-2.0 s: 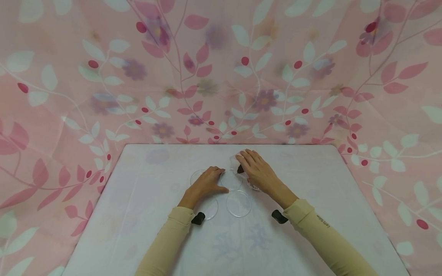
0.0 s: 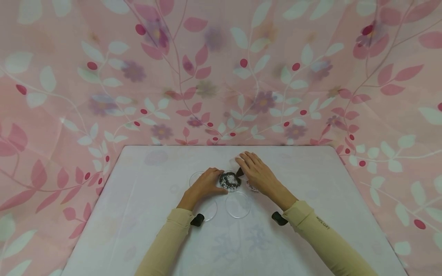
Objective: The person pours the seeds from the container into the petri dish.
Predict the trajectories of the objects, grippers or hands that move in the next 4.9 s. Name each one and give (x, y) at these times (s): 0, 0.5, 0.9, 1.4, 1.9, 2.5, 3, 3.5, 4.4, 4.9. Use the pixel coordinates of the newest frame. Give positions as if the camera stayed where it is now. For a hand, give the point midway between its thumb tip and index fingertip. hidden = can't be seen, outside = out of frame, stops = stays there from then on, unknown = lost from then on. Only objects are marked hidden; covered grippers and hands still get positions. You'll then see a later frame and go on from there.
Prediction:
clear plastic seed container: (238, 166) (239, 166) (243, 166) (251, 165) (263, 166) (275, 167) (281, 169) (286, 170) (289, 177) (288, 177)
right hand: (240, 170) (242, 169) (246, 169) (253, 168) (265, 167) (275, 167) (281, 170) (287, 172) (290, 178) (290, 177)

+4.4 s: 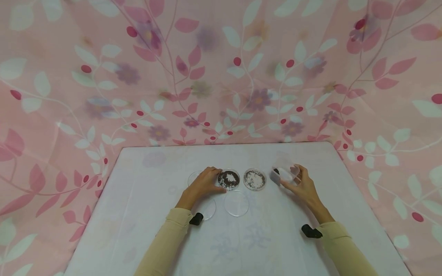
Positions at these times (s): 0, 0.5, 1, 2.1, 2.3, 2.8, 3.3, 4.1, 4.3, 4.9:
clear petri dish lid: (237, 203) (237, 203) (237, 203) (237, 203) (237, 203) (237, 203) (237, 202) (244, 190) (249, 182) (252, 176)
right hand: (288, 175) (288, 175) (289, 173) (242, 191) (236, 197) (232, 205) (233, 205) (241, 188) (244, 181) (246, 174)

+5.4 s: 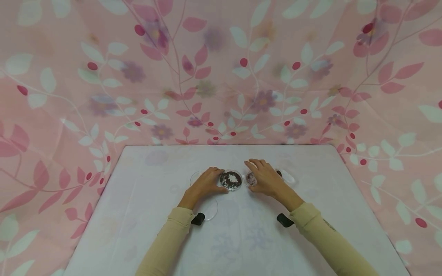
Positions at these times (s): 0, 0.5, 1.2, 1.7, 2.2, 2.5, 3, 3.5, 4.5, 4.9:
clear petri dish lid: (251, 176) (247, 175) (239, 174) (234, 177) (231, 178) (230, 179) (229, 179) (230, 181) (230, 181) (231, 184)
right hand: (246, 175) (242, 174) (233, 174) (229, 176) (225, 179) (224, 180) (223, 181) (222, 182) (222, 184) (223, 186)

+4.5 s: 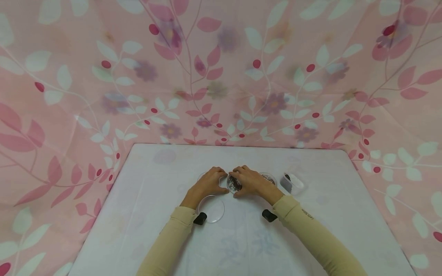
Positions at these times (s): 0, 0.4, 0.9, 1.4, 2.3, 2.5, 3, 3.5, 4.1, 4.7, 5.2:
clear petri dish: (238, 184) (239, 187) (242, 196) (248, 206) (251, 209) stops
clear petri dish lid: (238, 183) (239, 186) (242, 195) (248, 205) (250, 208) stops
clear petri dish: (209, 182) (209, 182) (209, 182) (209, 182) (209, 182) (209, 182) (219, 182) (225, 182) stops
left hand: (227, 184) (227, 185) (227, 184) (227, 184) (207, 182) (206, 183) (216, 183) stops
right hand: (230, 186) (231, 188) (234, 198) (240, 207) (243, 210) (243, 210) (243, 210) (258, 190) (299, 171) (303, 178) (301, 179)

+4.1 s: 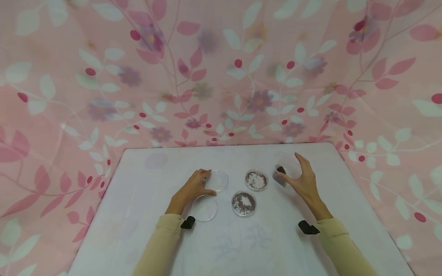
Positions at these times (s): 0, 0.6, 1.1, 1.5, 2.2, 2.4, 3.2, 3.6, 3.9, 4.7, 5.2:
clear plastic seed container: (287, 172) (287, 172) (287, 172) (287, 171) (273, 159) (270, 158) (247, 161) (241, 163) (237, 164) (230, 166) (227, 168)
right hand: (286, 165) (291, 172) (290, 173) (289, 171) (274, 161) (270, 160) (247, 161) (240, 163) (238, 164) (232, 167) (229, 169)

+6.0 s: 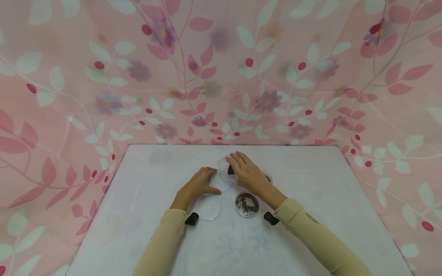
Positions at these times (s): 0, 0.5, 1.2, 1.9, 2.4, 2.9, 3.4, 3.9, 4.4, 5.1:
clear plastic seed container: (229, 169) (228, 168) (228, 167) (229, 167) (229, 166) (229, 166) (229, 166) (230, 166) (233, 167) (243, 166)
right hand: (231, 170) (230, 168) (229, 166) (230, 166) (231, 166) (231, 165) (231, 165) (233, 165) (235, 169) (245, 166)

